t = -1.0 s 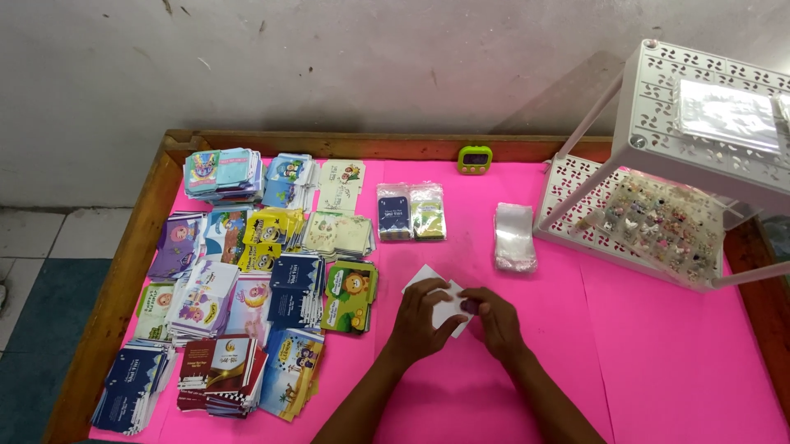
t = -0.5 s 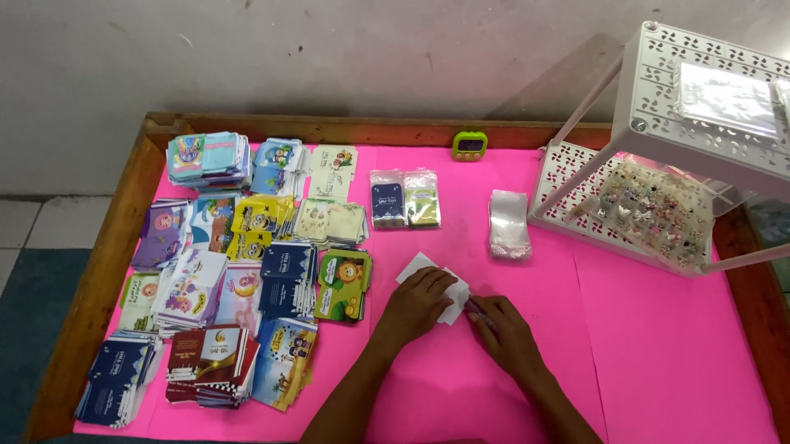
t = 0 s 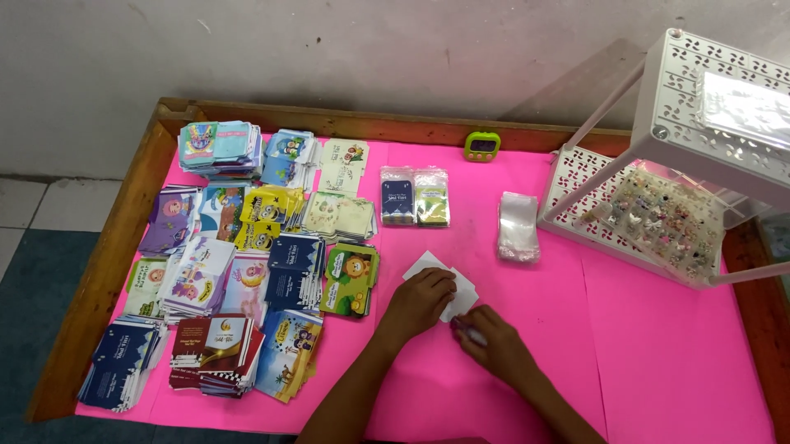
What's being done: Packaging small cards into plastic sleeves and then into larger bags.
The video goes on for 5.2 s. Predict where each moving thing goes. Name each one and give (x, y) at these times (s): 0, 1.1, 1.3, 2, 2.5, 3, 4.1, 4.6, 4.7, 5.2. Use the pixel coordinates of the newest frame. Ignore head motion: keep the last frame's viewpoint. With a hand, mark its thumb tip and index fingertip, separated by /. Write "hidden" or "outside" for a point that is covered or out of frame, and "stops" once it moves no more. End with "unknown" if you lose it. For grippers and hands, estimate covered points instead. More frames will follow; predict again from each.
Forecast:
small purple glue applicator: (469, 332) (470, 287) (461, 277) (469, 328) (476, 319) (465, 282) (487, 302) (479, 303) (472, 292) (465, 285)
right hand: (459, 332)/(460, 321) (456, 288)/(463, 279) (450, 278)/(455, 270) (457, 329)/(461, 320) (462, 322)/(467, 313) (454, 283)/(459, 275) (473, 307)/(476, 298) (465, 305)/(471, 297) (461, 293)/(466, 285) (455, 286)/(460, 277)

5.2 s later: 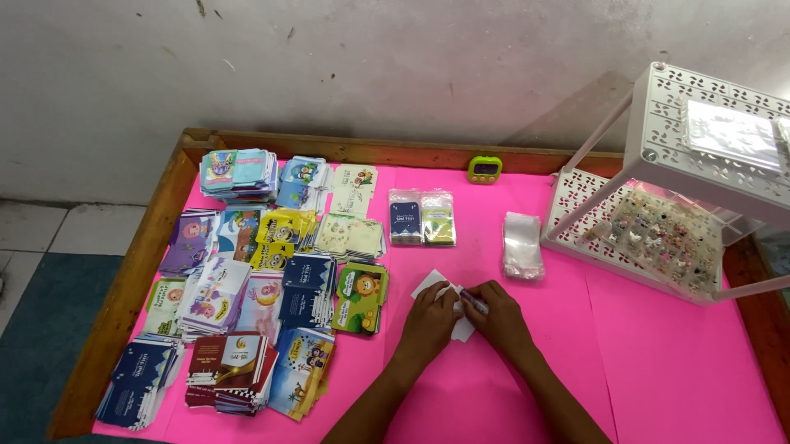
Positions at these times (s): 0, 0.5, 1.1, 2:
small purple glue applicator: (474, 302) (489, 320) (481, 339) (478, 340)
right hand: (464, 303)/(468, 294) (477, 323)/(482, 316) (469, 342)/(472, 333) (466, 343)/(470, 332)

